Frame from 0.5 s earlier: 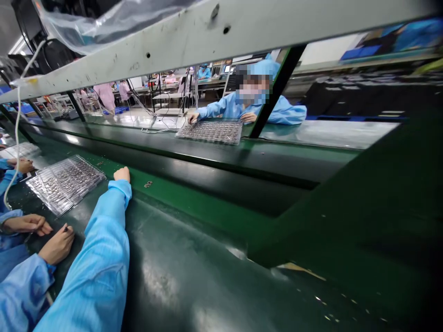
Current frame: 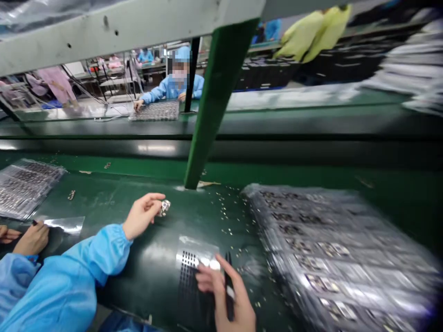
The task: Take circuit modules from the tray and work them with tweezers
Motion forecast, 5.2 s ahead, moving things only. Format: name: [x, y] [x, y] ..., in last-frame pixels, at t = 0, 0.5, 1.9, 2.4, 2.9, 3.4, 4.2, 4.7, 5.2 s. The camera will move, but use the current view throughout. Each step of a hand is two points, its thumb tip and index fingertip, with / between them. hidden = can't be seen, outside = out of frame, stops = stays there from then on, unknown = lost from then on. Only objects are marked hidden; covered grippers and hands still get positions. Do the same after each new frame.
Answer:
black tweezers: hidden [223, 272] [212, 270] [211, 270] [209, 270] [247, 290] [227, 280] [230, 282] [231, 290]
small circuit module with wire: [164, 207] [193, 260] [187, 268] [187, 267] [188, 264] [179, 250] [190, 282] stops
left hand: [162, 203]/[163, 197] [187, 254]/[196, 249] [188, 257]/[187, 258] [187, 261]/[187, 264] [190, 261]/[185, 262] [185, 244]/[179, 249] [193, 273]/[187, 277] [192, 273]/[187, 278] [195, 271]/[189, 273]

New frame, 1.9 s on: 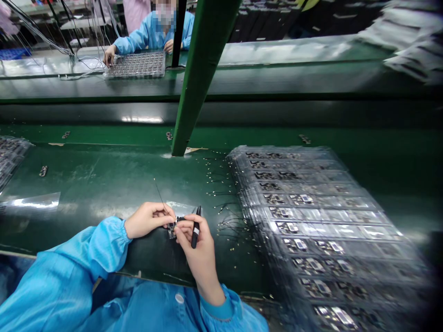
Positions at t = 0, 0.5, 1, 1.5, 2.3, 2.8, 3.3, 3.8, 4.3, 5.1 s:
black tweezers: [196, 228] [195, 228] [193, 228] [225, 239] [209, 234] [211, 235] [212, 241] stops
small circuit module with wire: [172, 230] [175, 229] [178, 227] [167, 216] [176, 241] stops
left hand: [174, 220]/[173, 221] [172, 223]/[172, 226] [176, 223]/[171, 224] [170, 209]/[165, 214] [178, 232]/[173, 237] [178, 233]/[172, 237] [180, 231]/[174, 233] [179, 230]/[172, 234] [178, 231]/[171, 234] [176, 229]/[173, 231]
right hand: [176, 227]/[185, 220] [176, 228]/[183, 221] [178, 229]/[183, 220] [229, 236]/[212, 223] [195, 227]/[197, 234] [195, 226]/[197, 234] [202, 233]/[202, 240] [194, 231]/[196, 239] [194, 231]/[195, 238] [197, 232]/[199, 239]

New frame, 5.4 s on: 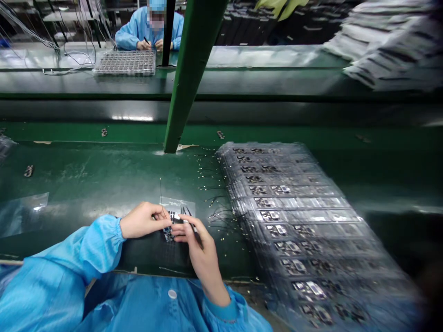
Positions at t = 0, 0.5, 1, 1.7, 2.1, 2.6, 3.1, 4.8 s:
black tweezers: [192, 229] [191, 226] [192, 227] [192, 230] [203, 238] [195, 239] [199, 239] hidden
small circuit module with wire: [168, 231] [168, 233] [168, 233] [168, 234] [140, 163] [114, 151] [67, 129] [67, 129]
left hand: [170, 222]/[168, 226] [169, 221]/[169, 223] [170, 223]/[170, 224] [174, 228]/[176, 224] [137, 158]/[137, 160] [128, 123]/[122, 112] [287, 184]/[288, 186] [302, 225]/[318, 222]
right hand: [185, 224]/[180, 218] [173, 225]/[179, 220] [174, 225]/[179, 221] [174, 228]/[180, 221] [197, 231]/[188, 219] [188, 231]/[183, 228] [189, 234]/[183, 225] unknown

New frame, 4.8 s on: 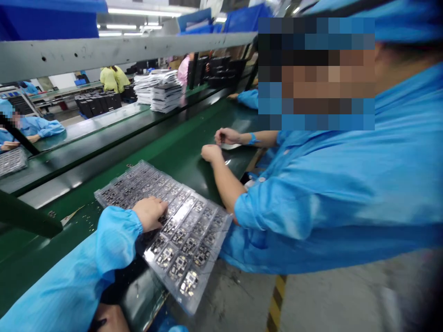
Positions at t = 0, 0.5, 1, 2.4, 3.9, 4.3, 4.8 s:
black tweezers: hidden hidden hidden [88, 314] [106, 306] stops
small circuit module with wire: hidden hidden [119, 204] outside outside stops
left hand: [158, 225]/[164, 215] [165, 214]/[163, 218] [115, 201]/[116, 203] [62, 322]/[63, 327] [70, 331]/outside stops

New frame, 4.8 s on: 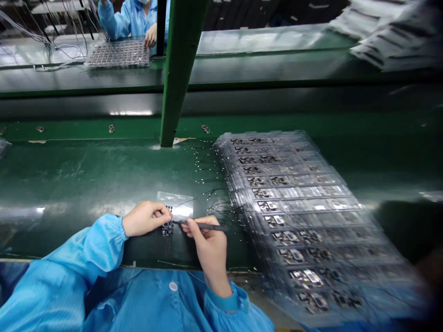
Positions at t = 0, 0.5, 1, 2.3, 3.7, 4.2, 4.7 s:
black tweezers: [201, 226] [199, 226] [199, 227] [200, 227] [188, 222] [217, 228] [209, 234]
small circuit module with wire: [167, 229] [167, 232] [167, 231] [167, 230] [169, 229] [175, 195] [338, 180]
left hand: [170, 217]/[168, 222] [170, 220]/[166, 224] [170, 220]/[166, 224] [169, 220]/[167, 223] [170, 224]/[172, 220] [185, 188]/[176, 184] [335, 171]/[327, 174]
right hand: [189, 219]/[191, 225] [186, 220]/[191, 225] [185, 221]/[191, 226] [192, 221]/[184, 215] [175, 226]/[176, 217] [217, 225]/[206, 207] [199, 223]/[199, 218]

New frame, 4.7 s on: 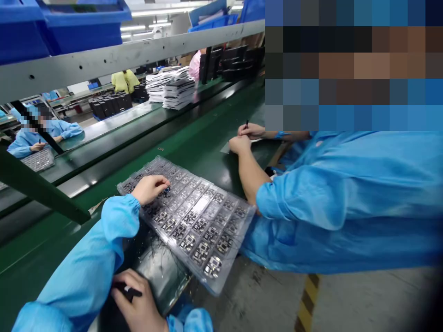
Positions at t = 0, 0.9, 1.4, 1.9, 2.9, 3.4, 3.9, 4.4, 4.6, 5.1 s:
black tweezers: [127, 290] [131, 294] [131, 294] [130, 294] [123, 288] [123, 290] [121, 292] [136, 282] [135, 289] [133, 287]
small circuit module with wire: [166, 191] hidden hidden hidden [157, 210] stops
small circuit module with wire: [200, 226] hidden hidden [197, 194] [111, 310] [113, 309] [112, 312] [116, 321] stops
left hand: [165, 186]/[167, 187] [188, 222]/[193, 213] [193, 212]/[194, 214] [196, 200]/[198, 196] [101, 299]/[108, 292] [100, 299]/[105, 297] [101, 305]/[105, 307] [104, 309]/[106, 317] [108, 312]/[107, 323] [108, 311]/[105, 323]

